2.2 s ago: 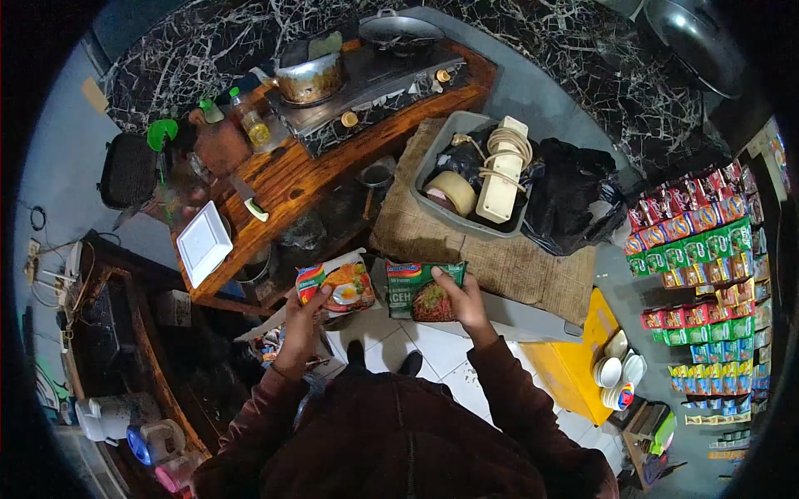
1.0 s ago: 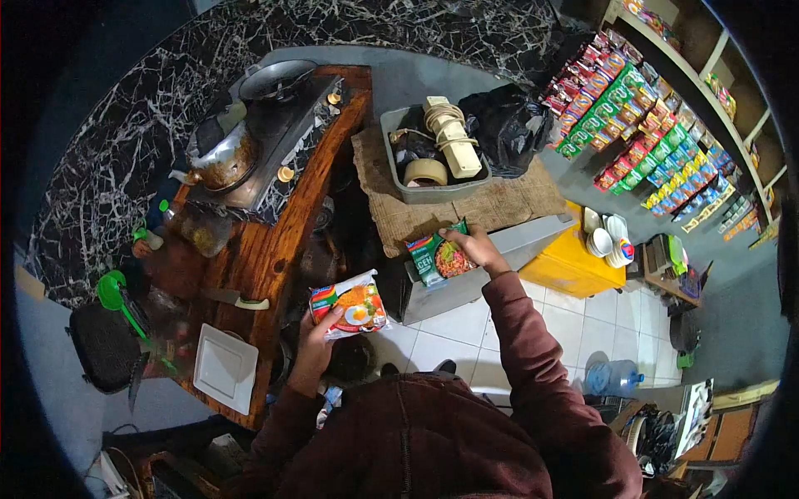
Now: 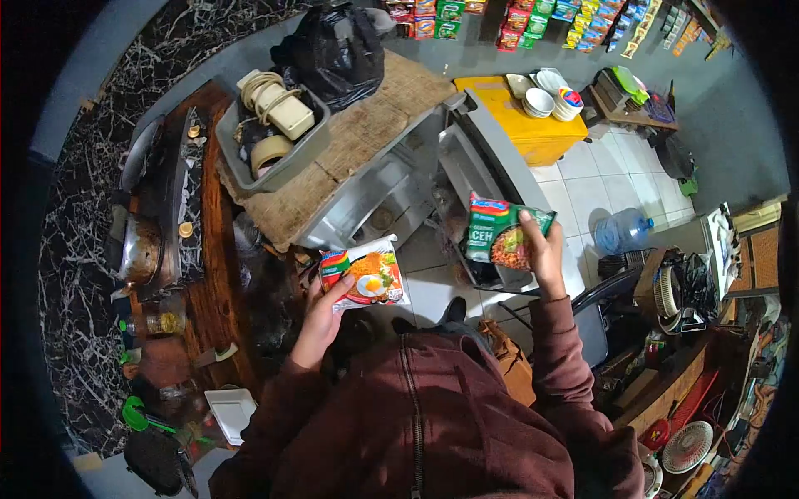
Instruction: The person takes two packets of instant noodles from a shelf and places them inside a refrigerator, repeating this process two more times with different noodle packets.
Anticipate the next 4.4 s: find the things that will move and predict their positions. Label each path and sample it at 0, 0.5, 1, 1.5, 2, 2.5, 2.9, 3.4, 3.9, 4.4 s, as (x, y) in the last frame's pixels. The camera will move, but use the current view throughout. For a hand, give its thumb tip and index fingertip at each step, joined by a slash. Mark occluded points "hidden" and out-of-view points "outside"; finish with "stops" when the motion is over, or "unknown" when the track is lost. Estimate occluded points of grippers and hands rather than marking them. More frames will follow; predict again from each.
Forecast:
green Indomie Aceh noodle packet: (506, 233) (590, 189) (532, 149) (439, 158) (417, 180) (404, 197) (384, 205) (375, 193) (358, 171) (352, 168)
white and orange Indomie noodle packet: (362, 274) (450, 215) (470, 162) (417, 169) (407, 172) (404, 180) (408, 185) (405, 187) (388, 167) (375, 154)
gray refrigerator door: (499, 193) (516, 181) (523, 203) stops
left hand: (348, 278)/(346, 259) (406, 232)/(406, 220) (439, 201)/(433, 190) (387, 198)/(387, 198) (406, 209)/(393, 202) (392, 216)/(383, 210) (365, 212)/(366, 208) (363, 202)/(360, 198) (351, 175)/(341, 178) (356, 176)/(339, 171)
right hand: (526, 210)/(519, 222) (590, 182)/(582, 188) (514, 174)/(493, 174) (428, 189)/(423, 196) (416, 189)/(412, 194) (420, 174)/(415, 188) (419, 195)/(421, 194) (420, 209)/(422, 208) (394, 165)/(397, 161) (379, 160)/(382, 149)

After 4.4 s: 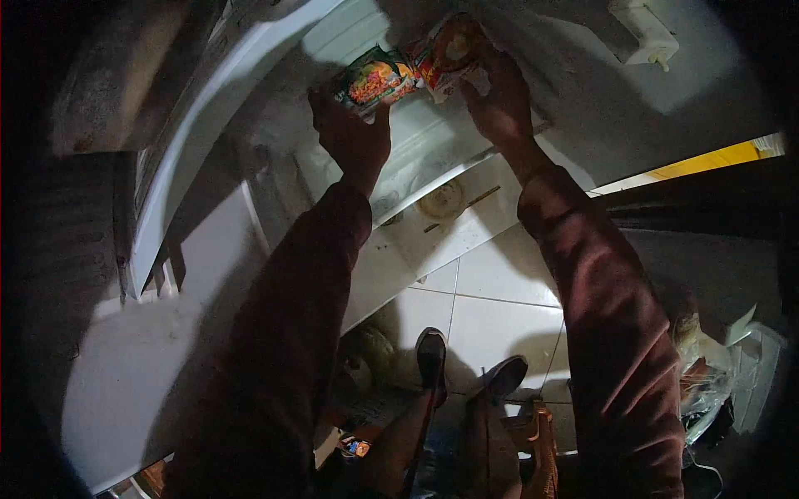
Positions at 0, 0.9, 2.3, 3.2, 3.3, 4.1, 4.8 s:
white and orange Indomie noodle packet: (449, 52) (433, 48) hidden hidden hidden hidden hidden
left hand: (387, 102)/(338, 83) (401, 127)/(369, 83) unknown
right hand: (459, 74)/(474, 45) (440, 117)/(423, 74) unknown

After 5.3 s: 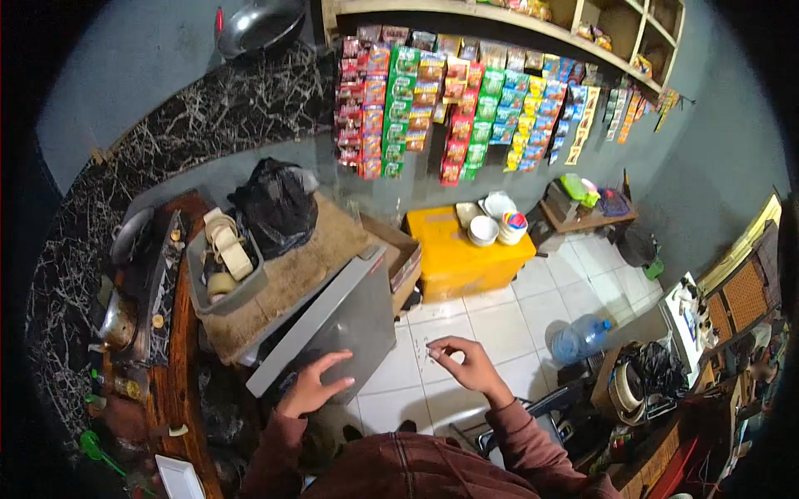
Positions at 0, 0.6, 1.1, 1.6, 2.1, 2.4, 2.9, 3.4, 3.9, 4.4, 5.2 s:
left hand: (351, 383)/(349, 356) (347, 349)/(349, 327) (348, 297)/(355, 279) (399, 275)/(405, 263) (427, 259)/(430, 245) (433, 248)/(437, 236) (489, 246)/(493, 239) (551, 261)/(554, 257) (568, 223)/(569, 220) (579, 166)/(580, 165) (628, 150)/(629, 146)
right hand: (435, 354)/(431, 346) (450, 332)/(440, 333) (449, 292)/(441, 289) (479, 293)/(473, 289) (521, 270)/(518, 262) (497, 250)/(495, 242) (545, 270)/(542, 266) (608, 295)/(600, 296) (611, 245)/(606, 246) (625, 188)/(619, 188) (659, 172)/(656, 168)

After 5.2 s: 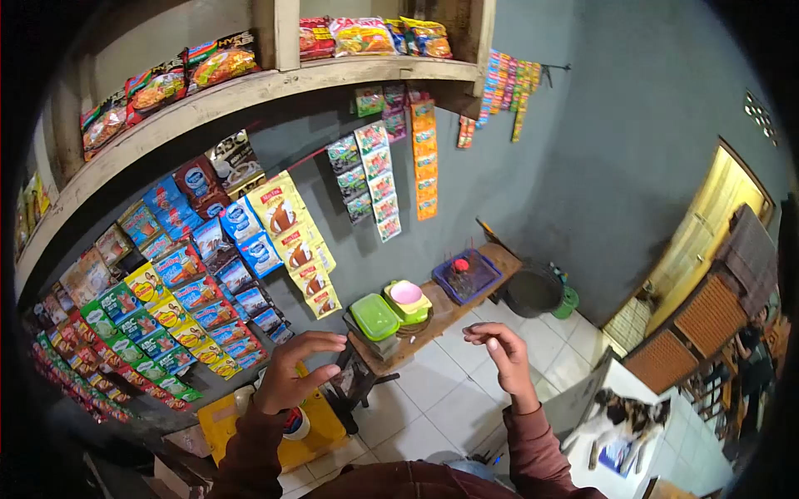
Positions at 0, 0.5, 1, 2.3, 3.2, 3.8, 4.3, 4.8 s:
green and yellow Migelas noodle packet: hidden (408, 37) (408, 37) (408, 37) (412, 28) (415, 17) outside (373, 68)
blue and yellow Migelas noodle packet: (428, 39) (428, 39) (428, 39) (429, 41) (429, 44) (426, 40) (430, 40) (477, 100)
left hand: (336, 367)/(339, 348) (312, 287)/(316, 257) (365, 157)/(374, 137) (404, 21)/(404, 18) (414, 9)/(406, 5) (411, 6)/outside outside (348, 35)/(334, 7)
right hand: (485, 341)/(474, 329) (459, 223)/(451, 198) (447, 90)/(448, 73) (448, 37)/(448, 38) (442, 36)/(443, 29) (434, 43)/(437, 24) (443, 37)/(441, 27) (491, 102)/(490, 93)

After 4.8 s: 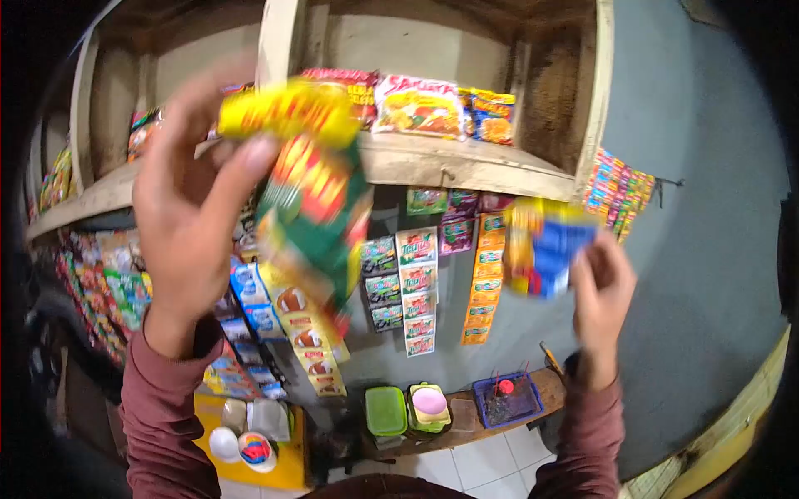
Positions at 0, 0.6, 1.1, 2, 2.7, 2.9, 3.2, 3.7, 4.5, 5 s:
green and yellow Migelas noodle packet: (306, 193) (286, 472) outside outside hidden hidden hidden hidden hidden hidden
blue and yellow Migelas noodle packet: (547, 247) (425, 452) outside outside (128, 493) outside hidden hidden hidden hidden
left hand: (261, 130)/(247, 78) (271, 466)/(270, 459) outside outside unknown
right hand: (570, 253)/(574, 234) (409, 411)/(389, 442) (321, 470)/(325, 492) (193, 498)/outside (127, 489)/(133, 497) outside unknown

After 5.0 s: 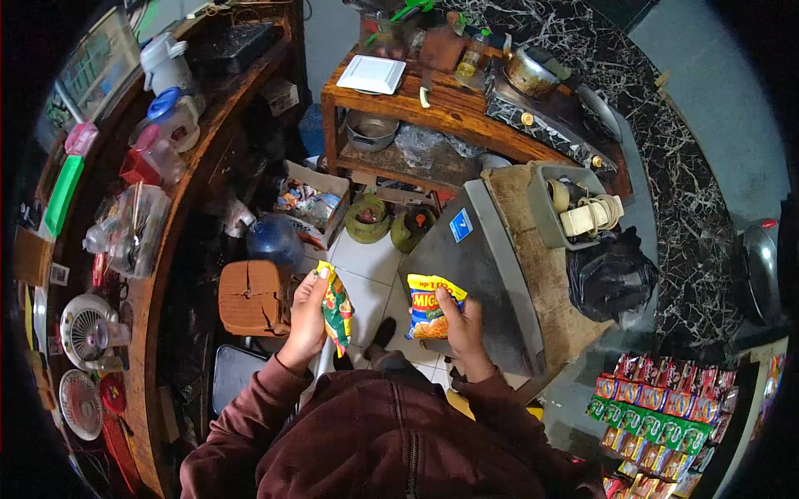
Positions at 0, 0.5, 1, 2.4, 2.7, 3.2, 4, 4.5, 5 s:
gray refrigerator door: (474, 274) (474, 274) (474, 274) (474, 274) (480, 311) (472, 312) (432, 366) (442, 387) (444, 392)
green and yellow Migelas noodle packet: (336, 308) (391, 220) (407, 161) (440, 173) (445, 162) (436, 144) (448, 231) (451, 277) (452, 302)
blue and yellow Migelas noodle packet: (433, 307) (468, 227) (475, 200) (480, 222) (484, 224) (474, 231) (425, 379) (427, 419) (439, 446)
left hand: (323, 272)/(334, 278) (383, 184)/(389, 197) (411, 136)/(413, 147) (451, 151)/(449, 163) (460, 142)/(456, 156) (456, 129)/(451, 142) (468, 229)/(466, 236) (460, 269)/(461, 271) (457, 290)/(458, 291)
right hand: (438, 289)/(427, 293) (474, 211)/(461, 218) (485, 191)/(473, 197) (486, 215)/(489, 219) (497, 216)/(490, 221) (489, 222)/(481, 233) (440, 400)/(447, 381) (442, 436)/(443, 420) (443, 459)/(447, 448)

